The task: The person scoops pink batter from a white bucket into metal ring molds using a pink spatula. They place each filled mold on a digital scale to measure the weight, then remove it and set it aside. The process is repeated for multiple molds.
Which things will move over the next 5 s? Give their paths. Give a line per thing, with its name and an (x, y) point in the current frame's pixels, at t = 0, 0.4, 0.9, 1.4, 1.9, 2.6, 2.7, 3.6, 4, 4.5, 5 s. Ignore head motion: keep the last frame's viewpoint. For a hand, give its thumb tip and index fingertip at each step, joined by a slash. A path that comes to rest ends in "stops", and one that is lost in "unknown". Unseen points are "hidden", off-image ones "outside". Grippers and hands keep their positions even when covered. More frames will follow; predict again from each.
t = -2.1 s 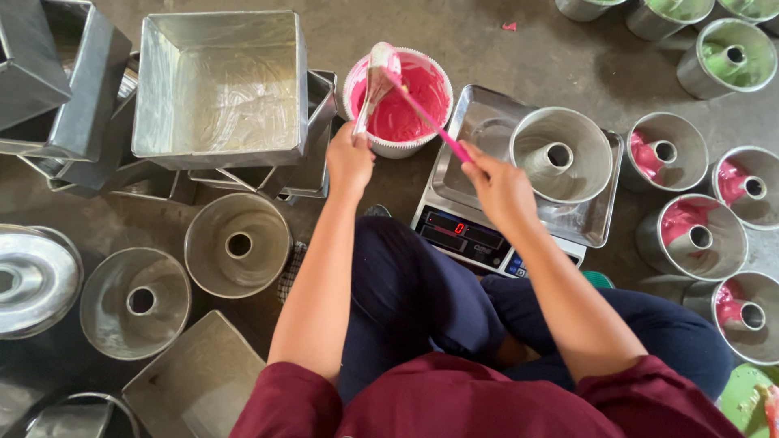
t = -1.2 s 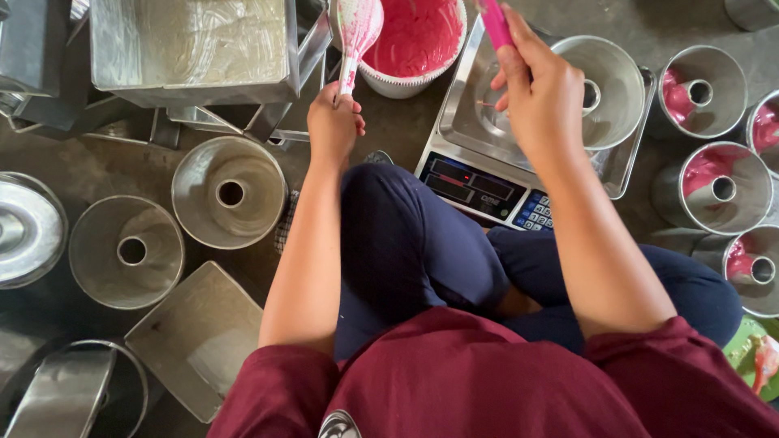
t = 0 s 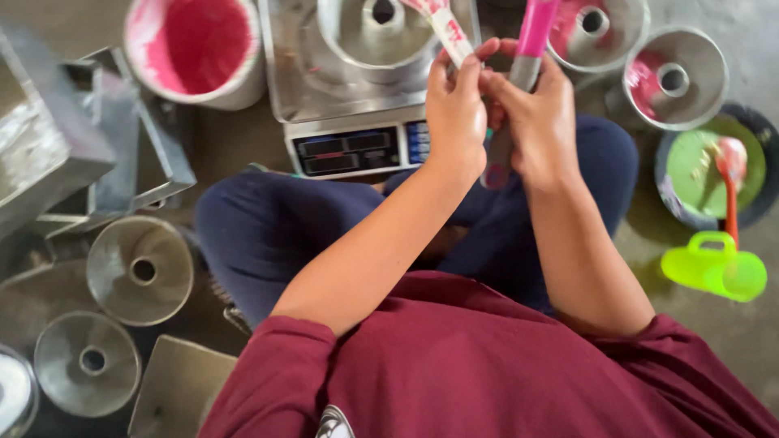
white bucket of pink batter: (197, 46) (197, 46) (197, 46) (197, 46) (197, 46) (197, 46) (197, 46) (243, 57) (215, 133) (143, 187) (198, 171)
pink spatula with gray handle: (529, 55) (751, 150) (739, 234) (716, 226) (648, 105) (290, 87) (267, 89) (296, 44) (317, 29) (299, 68) (244, 125)
white plastic spoon: (443, 21) (656, 115) (687, 188) (672, 189) (648, 175) stops
left hand: (470, 55)/(467, 42) (681, 116)/(648, 102) (693, 197)/(655, 164) (690, 194)/(652, 159) (562, 94)/(564, 73) (188, 91)/(199, 88) (207, 98)/(215, 97) (178, 50)/(184, 63) (99, 207)/(121, 196) (5, 221)/(3, 236) (23, 124)/(75, 117)
right hand: (487, 72)/(498, 47) (711, 135)/(738, 124) (695, 216)/(716, 229) (680, 213)/(702, 227) (644, 88)/(639, 95) (264, 72)/(275, 78) (241, 73)/(247, 79) (294, 54)/(288, 56) (307, 57)/(306, 44) (300, 93)/(295, 85) (318, 109)/(238, 128)

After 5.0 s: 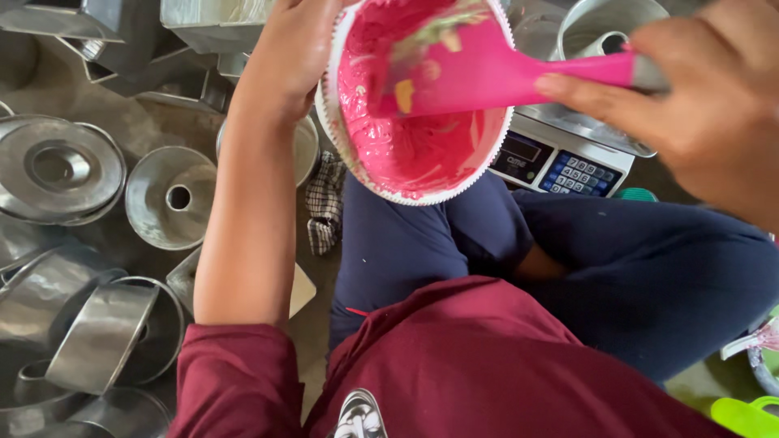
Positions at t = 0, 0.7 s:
white bucket of pink batter: (416, 97) (433, 89)
pink spatula with gray handle: (548, 75) (562, 35)
left hand: outside outside/(394, 10)
right hand: (625, 96)/(553, 75) (617, 65)/(562, 21)

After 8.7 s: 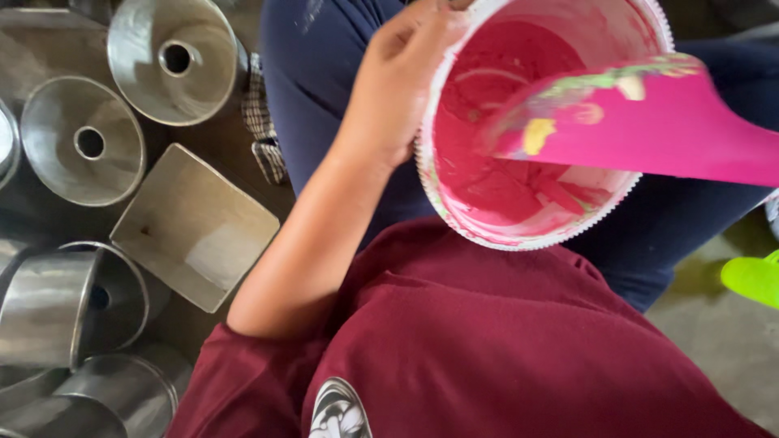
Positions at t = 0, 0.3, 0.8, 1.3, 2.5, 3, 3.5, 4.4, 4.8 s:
white bucket of pink batter: (542, 116) (484, 59) outside outside hidden hidden hidden outside outside
pink spatula with gray handle: hidden (593, 105) outside (469, 105) outside outside outside outside outside
left hand: (450, 22)/(469, 31) outside outside (226, 20)/(237, 47) unknown

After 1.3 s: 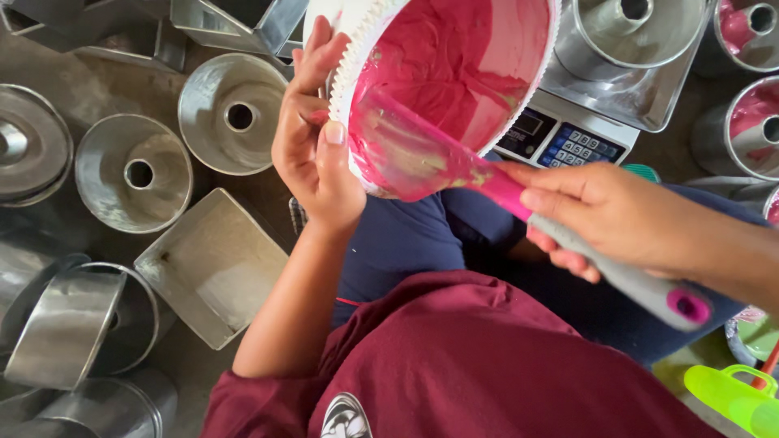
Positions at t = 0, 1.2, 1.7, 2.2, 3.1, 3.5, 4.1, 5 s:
white bucket of pink batter: (438, 79) hidden hidden hidden (468, 105) (476, 76) (469, 45) (482, 45)
pink spatula with gray handle: (511, 195) (531, 5) (558, 9) (592, 35) (534, 103) (573, 56) (545, 108) (484, 162)
right hand: (530, 197)/(504, 172) (578, 41)/(540, 4) (625, 56)/(573, 18) (603, 73)/(551, 11) (569, 126)/(513, 99) (615, 97)/(578, 56) (586, 142)/(572, 105) (501, 160)/(484, 166)

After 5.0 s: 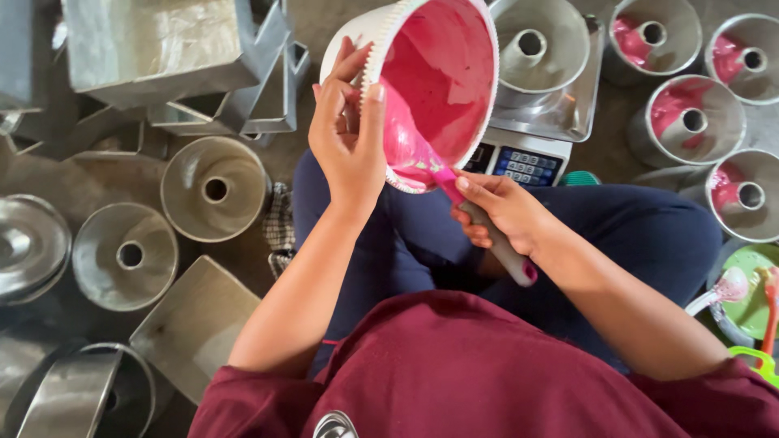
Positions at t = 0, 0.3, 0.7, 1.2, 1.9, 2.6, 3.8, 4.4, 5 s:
white bucket of pink batter: (420, 85) (421, 65) (406, 56) (402, 53) (405, 61) (426, 61) (462, 99) (432, 122) (429, 113)
pink spatula with gray handle: (448, 183) (524, 131) (607, 75) (604, 69) (579, 100) (581, 92) (548, 101) (524, 125) (446, 184)
left hand: (375, 88)/(368, 107) (384, 69)/(386, 83) (359, 64)/(362, 76) (357, 62)/(357, 75) (365, 63)/(368, 75) (385, 52)/(381, 39) (472, 65)/(477, 36) (483, 92)/(481, 76) (409, 76)/(410, 53)
right hand: (461, 179)/(450, 187) (551, 152)/(530, 136) (619, 96)/(618, 72) (622, 96)/(622, 64) (589, 129)/(596, 95) (587, 120)/(594, 90) (570, 122)/(540, 94) (530, 142)/(525, 122) (454, 181)/(439, 176)

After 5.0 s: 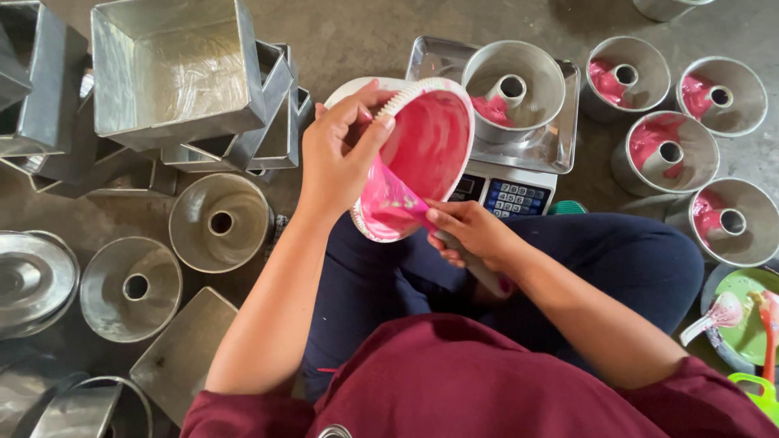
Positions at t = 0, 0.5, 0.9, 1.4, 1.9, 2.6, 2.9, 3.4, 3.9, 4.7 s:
white bucket of pink batter: (408, 152) (439, 105) (394, 102) (388, 100) (387, 98) (382, 95) (398, 98) (364, 76) (417, 78) (378, 83)
pink spatula with gray handle: (426, 215) (546, 132) (574, 97) (581, 90) (573, 102) (571, 107) (458, 172) (506, 193) (515, 138) (557, 113)
left hand: (388, 120)/(389, 100) (397, 75)/(392, 62) (348, 81)/(349, 73) (341, 80)/(345, 84) (346, 77)/(346, 79) (339, 69)/(335, 58) (359, 67)/(354, 55) (313, 64)/(306, 48) (431, 112)/(403, 133) (346, 73)/(345, 65)
right hand: (433, 212)/(420, 208) (568, 152)/(553, 137) (591, 113)/(590, 92) (600, 113)/(604, 83) (577, 125)/(584, 105) (574, 134)/(579, 104) (471, 190)/(455, 159) (533, 219)/(514, 183) (530, 152)/(526, 130) (557, 146)/(550, 132)

